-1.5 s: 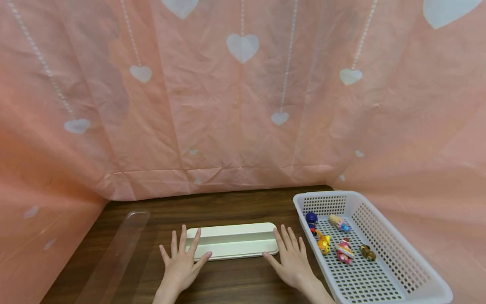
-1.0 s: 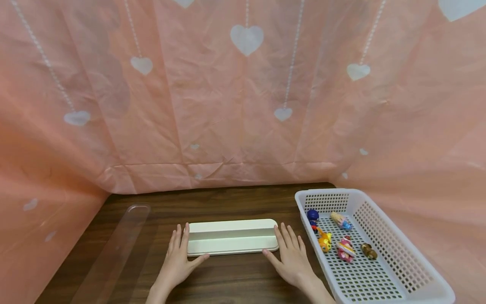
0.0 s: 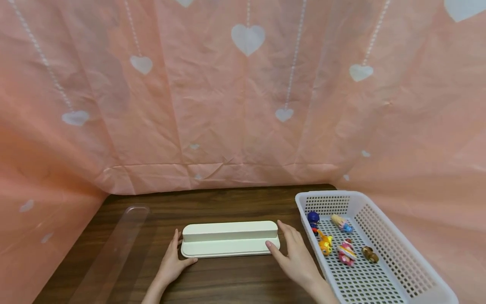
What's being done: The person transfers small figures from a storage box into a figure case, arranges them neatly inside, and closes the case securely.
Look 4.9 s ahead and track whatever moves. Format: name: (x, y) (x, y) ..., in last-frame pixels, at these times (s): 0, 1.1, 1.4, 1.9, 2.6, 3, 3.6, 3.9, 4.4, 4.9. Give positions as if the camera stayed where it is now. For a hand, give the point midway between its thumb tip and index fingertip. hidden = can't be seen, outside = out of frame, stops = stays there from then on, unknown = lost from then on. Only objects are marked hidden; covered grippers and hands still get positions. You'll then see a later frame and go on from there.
right hand: (277, 231) (316, 193) (324, 195) (323, 202) (319, 213) (316, 214) (315, 215) (316, 216) stops

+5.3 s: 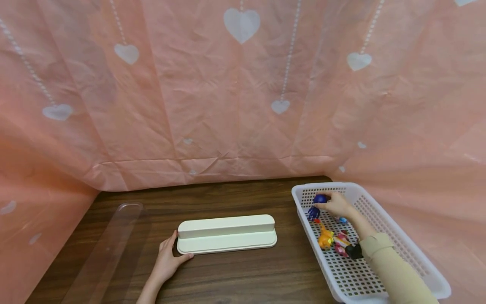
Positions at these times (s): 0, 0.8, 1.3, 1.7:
dark blue-haired figurine: (318, 204) (318, 195) (306, 191) (289, 197)
right hand: (319, 200) (319, 191) (307, 189) (292, 195)

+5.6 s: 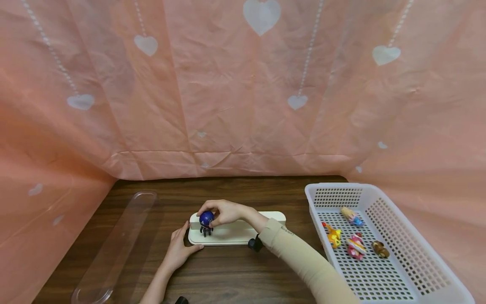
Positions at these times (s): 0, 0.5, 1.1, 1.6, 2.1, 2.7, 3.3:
right hand: (208, 221) (207, 220) (204, 221) (204, 220) (205, 216) (212, 197) (228, 185)

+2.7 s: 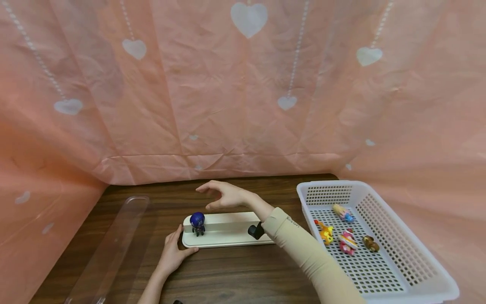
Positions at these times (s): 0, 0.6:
right hand: (206, 199) (222, 187)

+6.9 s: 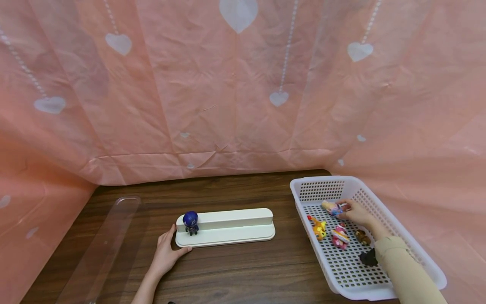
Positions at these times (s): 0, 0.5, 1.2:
blue and pink ice cream cone figurine: (335, 209) (332, 206) (328, 198)
right hand: (341, 210) (339, 205) (333, 193)

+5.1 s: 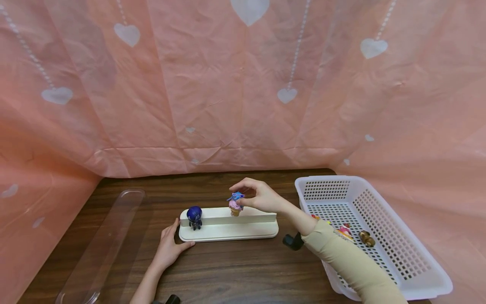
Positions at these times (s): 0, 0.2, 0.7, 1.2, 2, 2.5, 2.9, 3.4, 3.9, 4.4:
blue and pink ice cream cone figurine: (236, 203) (232, 206) (222, 216) (216, 219) (211, 222) stops
right hand: (237, 197) (233, 200) (223, 209) (217, 212) (212, 217) (211, 218) (212, 218) (210, 218) (211, 214) (213, 203)

